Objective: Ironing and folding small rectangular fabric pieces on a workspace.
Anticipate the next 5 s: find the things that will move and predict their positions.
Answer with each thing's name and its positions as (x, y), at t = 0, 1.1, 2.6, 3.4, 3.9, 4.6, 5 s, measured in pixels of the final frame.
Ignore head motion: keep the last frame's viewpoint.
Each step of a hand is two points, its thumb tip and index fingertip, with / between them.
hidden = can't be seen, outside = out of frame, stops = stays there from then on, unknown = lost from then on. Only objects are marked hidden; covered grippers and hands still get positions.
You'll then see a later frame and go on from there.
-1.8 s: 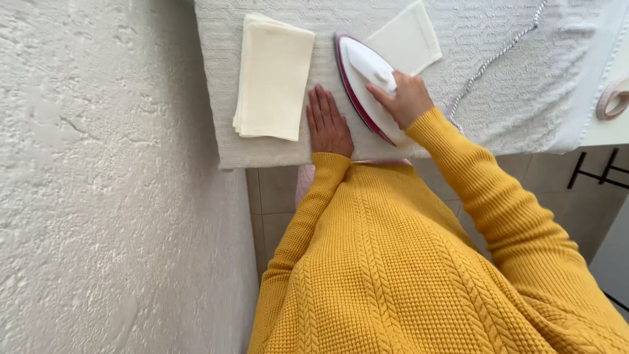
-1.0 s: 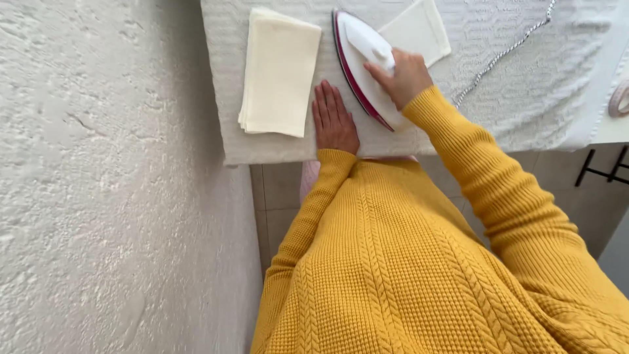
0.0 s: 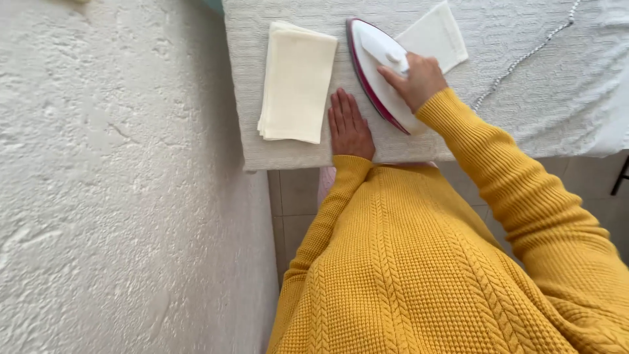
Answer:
white and magenta iron: (387, 75) (397, 57) (415, 40) (427, 47) (426, 38) (444, 41) (445, 38)
left hand: (362, 118)/(347, 94) (371, 111)/(360, 83) (380, 78)/(362, 49) (393, 66)/(370, 39) (394, 67)/(383, 39) stops
right hand: (380, 71)/(402, 74) (394, 54)/(415, 48) (411, 28)/(433, 31) (422, 42)/(443, 39) (423, 28)/(445, 32) (438, 30)/(460, 29) (441, 28)/(456, 35)

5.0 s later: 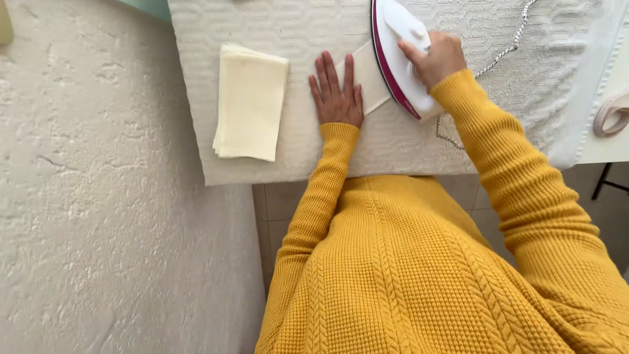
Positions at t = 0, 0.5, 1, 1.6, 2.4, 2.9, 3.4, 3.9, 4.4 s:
white and magenta iron: (406, 54) (411, 59) (409, 68) (354, 85) (347, 79) (426, 54) (483, 26) stops
cream rectangular fabric piece: (371, 77) (371, 77) (371, 77) (371, 77) (371, 77) (371, 77) (400, 56) outside (400, 48)
left hand: (359, 84)/(347, 55) (358, 83)/(346, 55) (331, 126)/(314, 104) (320, 135)/(310, 112) (320, 127)/(311, 102) (330, 102)/(320, 79) (329, 84)/(317, 77) (336, 76)/(335, 62) (329, 96)/(332, 80)
right hand: (401, 44)/(417, 50) (408, 48)/(425, 54) (405, 61)/(421, 66) (347, 86)/(371, 85) (343, 79)/(366, 75) (422, 45)/(442, 44) (355, 66)/(343, 52) (399, 21)/(402, 17) (485, 18)/outside

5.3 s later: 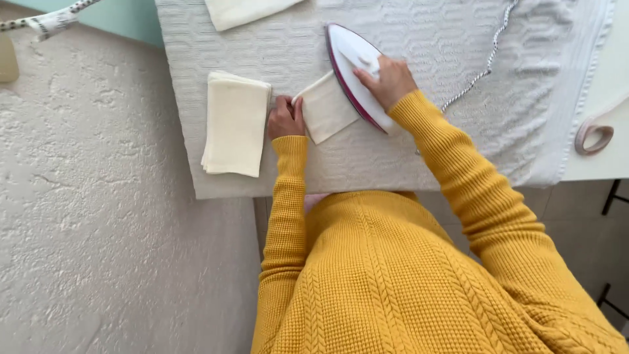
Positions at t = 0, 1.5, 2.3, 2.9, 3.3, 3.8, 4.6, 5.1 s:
white and magenta iron: (364, 77) (326, 92) (329, 94) (341, 97) (333, 87) (350, 91) (419, 69) (449, 59)
cream rectangular fabric piece: (332, 104) (332, 104) (332, 104) (332, 104) (332, 104) (332, 104) (332, 104) (327, 121)
left hand: (299, 98)/(292, 104) (318, 146)/(303, 126) (307, 145)/(301, 124) (273, 152)/(271, 124) (272, 156)/(279, 127) (309, 141)/(285, 115) (325, 101)/(309, 82) (319, 112)/(308, 102)
right hand: (354, 73)/(371, 70) (318, 94)/(342, 91) (316, 92)/(337, 85) (326, 91)/(349, 85) (325, 84)/(348, 82) (340, 84)/(365, 84) (418, 52)/(440, 54) (318, 122)/(316, 110)

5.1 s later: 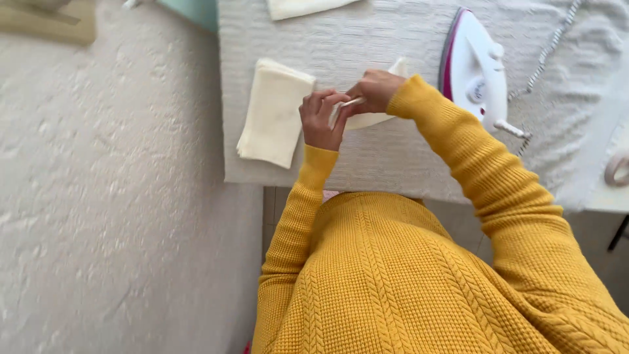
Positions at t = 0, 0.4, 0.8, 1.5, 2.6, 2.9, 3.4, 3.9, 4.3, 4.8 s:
cream rectangular fabric piece: (368, 114) (274, 113) (270, 119) (279, 126) stops
cream rectangular fabric piece: (305, 6) (305, 6) (305, 6) (305, 6) (387, 15) (409, 117) (409, 117) (409, 117) (409, 117) (423, 126)
left hand: (352, 107)/(343, 96) (264, 157)/(264, 135) (268, 151)/(262, 143) (268, 30)/(243, 17) (345, 23)/(335, 38) (345, 152)/(336, 158) (398, 118)/(419, 96) (402, 117)/(421, 96) (402, 113)/(414, 87) (415, 99)/(419, 87)
right hand: (348, 117)/(348, 106) (291, 90)/(279, 90) (288, 93)/(286, 73) (453, 69)/(480, 38) (436, 54)/(392, 60) (450, 123)/(464, 111) (422, 111)/(429, 110) (397, 144)/(402, 141) (409, 190)/(414, 188) (420, 162)/(433, 151)

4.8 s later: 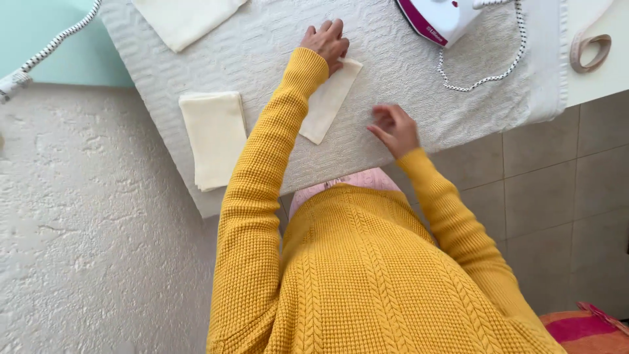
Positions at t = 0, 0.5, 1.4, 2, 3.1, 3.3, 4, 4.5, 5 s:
white and magenta iron: (439, 13) (439, 13) (316, 57) (293, 82) (270, 113) (265, 103) (269, 115) (277, 116) (282, 116)
cream rectangular fabric piece: (328, 98) (323, 84) (252, 124) stops
left hand: (341, 64)/(340, 51) (292, 84)/(281, 74) (278, 94)/(275, 101) (278, 94)/(276, 104) (291, 136)/(278, 122) (289, 139)/(280, 125) (253, 173)/(244, 157) (241, 180)/(242, 162) (234, 184)/(244, 166)
right hand: (366, 127)/(375, 111) (359, 63)/(366, 42) (336, 49)/(353, 44) (316, 79)/(335, 70) (297, 99)/(315, 81) (291, 85)/(309, 78) (290, 90)/(311, 80) (296, 92)/(316, 83) (302, 97)/(320, 83)

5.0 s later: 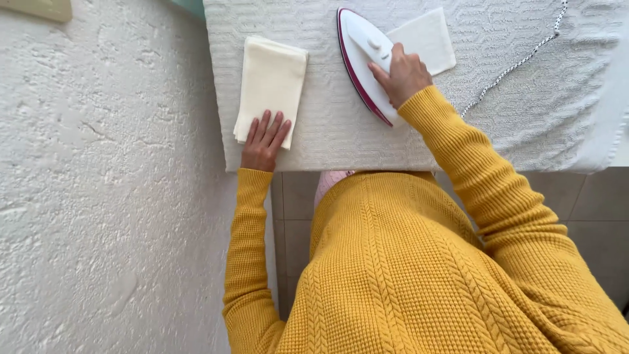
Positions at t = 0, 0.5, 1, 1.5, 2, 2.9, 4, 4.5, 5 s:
white and magenta iron: (371, 65) (373, 65) (367, 56) (374, 65) (370, 49) (366, 51) (376, 45) (387, 34) (396, 33)
left hand: (270, 135)/(288, 119) (273, 142)/(290, 126) (312, 121)/(305, 91) (343, 93)/(329, 67) (343, 92)/(329, 65) (343, 92)/(329, 65) (343, 95)/(328, 67) (363, 68)/(351, 38) (361, 63)/(348, 32)
right hand: (372, 66)/(392, 58) (375, 68)/(395, 60) (368, 57)/(393, 53) (375, 70)/(396, 63) (375, 51)/(396, 48) (370, 48)/(392, 45) (379, 42)/(403, 40) (390, 31)/(415, 27) (400, 30)/(424, 23)

